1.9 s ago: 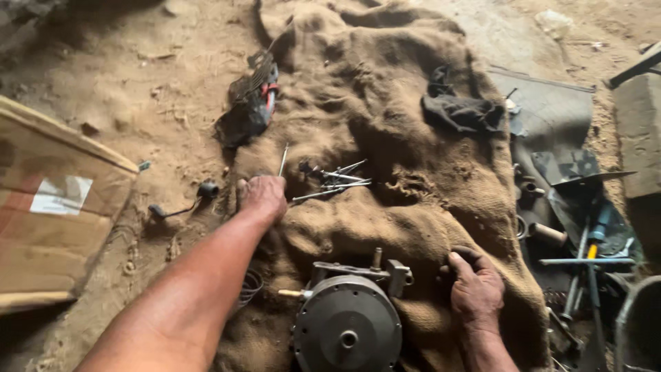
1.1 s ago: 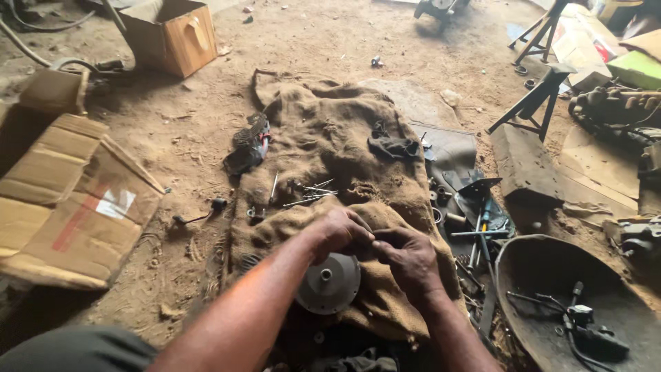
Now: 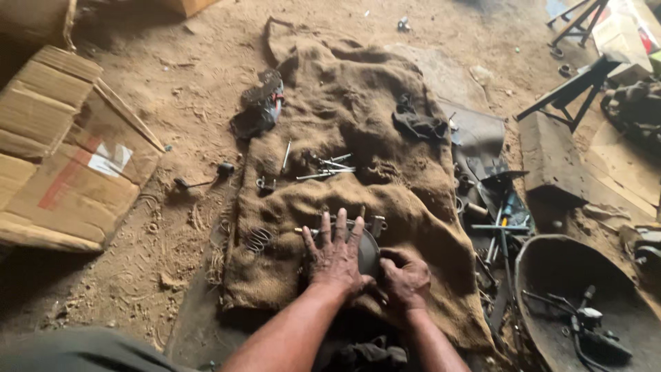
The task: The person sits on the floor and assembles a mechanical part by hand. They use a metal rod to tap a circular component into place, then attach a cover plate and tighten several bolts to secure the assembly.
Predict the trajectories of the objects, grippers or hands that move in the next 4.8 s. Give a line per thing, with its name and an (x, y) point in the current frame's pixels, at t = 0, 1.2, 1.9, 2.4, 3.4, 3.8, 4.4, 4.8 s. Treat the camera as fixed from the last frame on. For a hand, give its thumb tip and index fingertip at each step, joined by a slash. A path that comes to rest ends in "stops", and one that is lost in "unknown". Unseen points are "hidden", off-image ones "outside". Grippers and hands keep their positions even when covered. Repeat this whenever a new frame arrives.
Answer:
round grey metal housing with cover plate: (353, 254) (352, 255) (331, 253) (330, 255) (315, 252) (309, 250) (303, 249) (295, 251)
right hand: (383, 260)/(381, 254) (375, 253)/(381, 255) (386, 261)/(378, 252) (386, 231)/(366, 242) (369, 241)/(355, 246) (354, 238)/(344, 240) (338, 253)/(332, 258) (335, 252)/(328, 260)

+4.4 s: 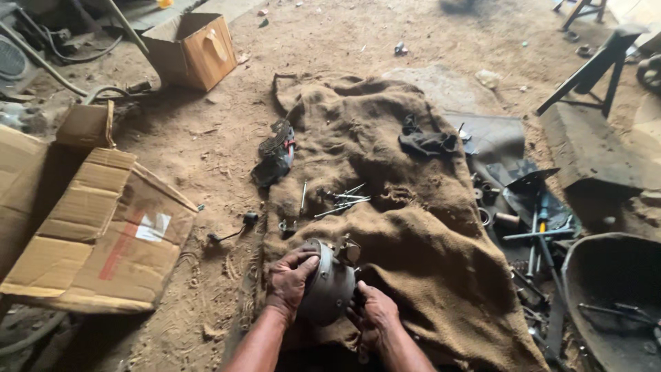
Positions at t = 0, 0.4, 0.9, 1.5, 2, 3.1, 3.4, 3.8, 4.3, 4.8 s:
left hand: (313, 258)/(316, 253) (298, 264)/(301, 259) (306, 256)/(308, 254) (311, 260)/(311, 255) (310, 264)/(311, 257) (311, 257)/(311, 254) (308, 249)/(314, 249) (306, 252)/(312, 253) (306, 264)/(305, 268) (310, 259)/(313, 259)
right hand: (360, 281)/(354, 287) (355, 281)/(348, 290) (359, 281)/(352, 287) (359, 279)/(356, 282) (360, 279)/(354, 285) (359, 279)/(352, 284) (368, 260)/(364, 266) (365, 268)/(363, 270) (361, 272)/(352, 286) (364, 279)/(361, 282)

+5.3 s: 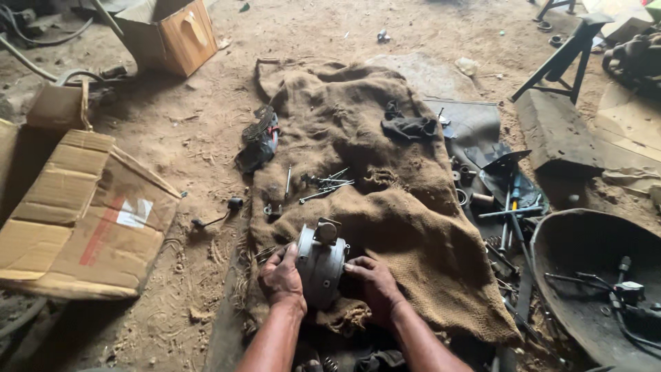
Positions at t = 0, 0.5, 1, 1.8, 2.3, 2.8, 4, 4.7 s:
round grey metal housing with cover plate: (321, 267) (322, 265) (323, 268) (329, 265) (326, 266) (328, 265) (327, 262) (335, 267)
left hand: (292, 243)/(294, 241) (293, 243)/(292, 245) (295, 244)/(295, 245) (298, 245)/(301, 242) (301, 241)/(301, 246) (304, 244)/(305, 240) (303, 242)/(303, 241) (310, 241)/(306, 245)
right hand: (350, 260)/(344, 264) (349, 262)/(346, 265) (348, 255)/(341, 274) (354, 251)/(346, 267) (352, 250)/(344, 265) (355, 251)/(349, 264) (356, 251)/(346, 260) (362, 250)/(350, 261)

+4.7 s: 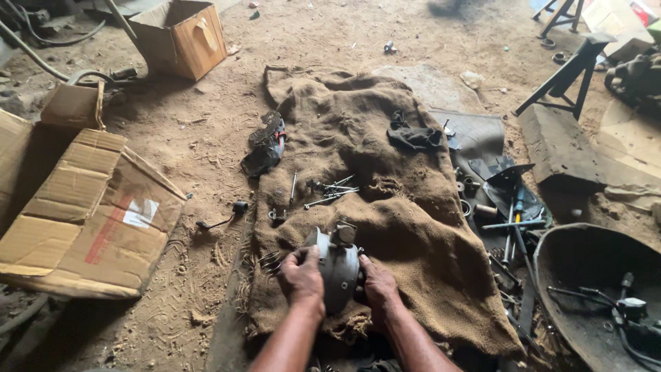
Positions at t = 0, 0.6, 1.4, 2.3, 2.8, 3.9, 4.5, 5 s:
round grey metal housing with cover plate: (337, 271) (345, 284) (351, 303) (355, 207) (358, 284) (355, 269) (338, 282) (366, 309)
long steel bolts: (321, 202) (321, 202) (321, 202) (321, 202) (321, 202) (330, 170) (353, 207) (389, 285)
left hand: (313, 244)/(308, 248) (318, 255)/(319, 267) (319, 274)/(325, 270) (313, 183)/(325, 182) (345, 259)/(309, 253) (351, 269)/(327, 260) (314, 259)/(294, 267) (383, 276)/(383, 271)
right hand: (364, 254)/(352, 265) (374, 257)/(376, 252) (375, 275)/(372, 263) (397, 175)/(408, 152) (385, 242)/(381, 245) (330, 200)/(324, 194) (367, 214)/(365, 212) (390, 283)/(386, 284)

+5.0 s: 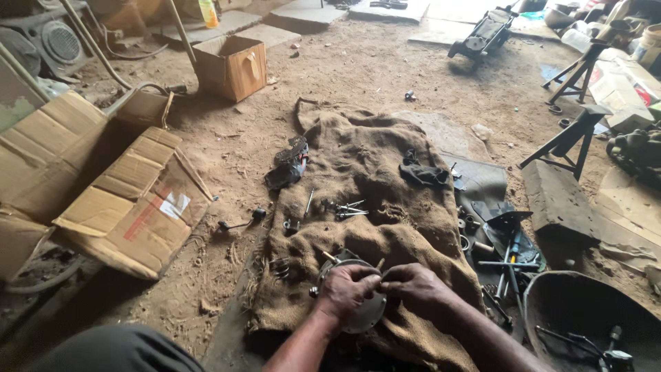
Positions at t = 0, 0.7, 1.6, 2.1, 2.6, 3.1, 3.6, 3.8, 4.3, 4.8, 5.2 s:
long steel bolts: (380, 277) (364, 279) (364, 263) (366, 261) (358, 263) (360, 261) (358, 258) (355, 260) (354, 260) (356, 257) (358, 257)
left hand: (377, 280)/(378, 278) (342, 264)/(349, 283) (338, 247)/(342, 256) (357, 257)/(367, 252) (354, 252)/(353, 258) (356, 254)/(365, 253) (357, 255)/(363, 255) (358, 250)/(359, 252) (353, 249)/(356, 250) (351, 252)/(358, 249) (353, 247)/(360, 246)
right hand: (382, 287)/(378, 289) (377, 279)/(374, 290) (388, 275)/(381, 271) (380, 285)/(374, 280) (372, 285)/(374, 277) (375, 284)/(371, 275) (373, 282)/(374, 273) (370, 285)/(371, 275) (363, 289)/(362, 281) (366, 281)/(363, 278) (364, 286)/(362, 284)

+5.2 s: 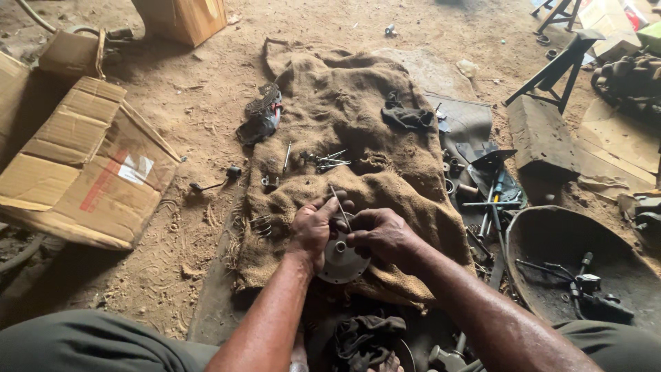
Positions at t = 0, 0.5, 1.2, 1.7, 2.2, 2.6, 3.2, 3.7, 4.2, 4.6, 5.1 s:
round grey metal housing with cover plate: (343, 251) (343, 251) (343, 251) (343, 247) (332, 247) (326, 245) (319, 243) (314, 244) (317, 246) (311, 247) (336, 244)
left hand: (335, 199)/(343, 198) (328, 193)/(326, 196) (315, 206)/(314, 203) (327, 221)/(331, 218) (330, 225)/(331, 220) (330, 232)/(322, 220) (319, 241)/(299, 229) (318, 241)/(298, 229) (301, 230)/(297, 235) (288, 218)/(306, 224) (326, 221)/(330, 223)
right hand: (349, 239)/(347, 236) (350, 244)/(348, 234) (359, 240)/(354, 229) (358, 241)/(354, 230) (352, 229)/(343, 227) (334, 230)/(339, 227) (314, 203)/(327, 207) (340, 223)/(345, 215) (318, 231)/(327, 229) (310, 222)/(320, 229) (349, 238)/(355, 240)

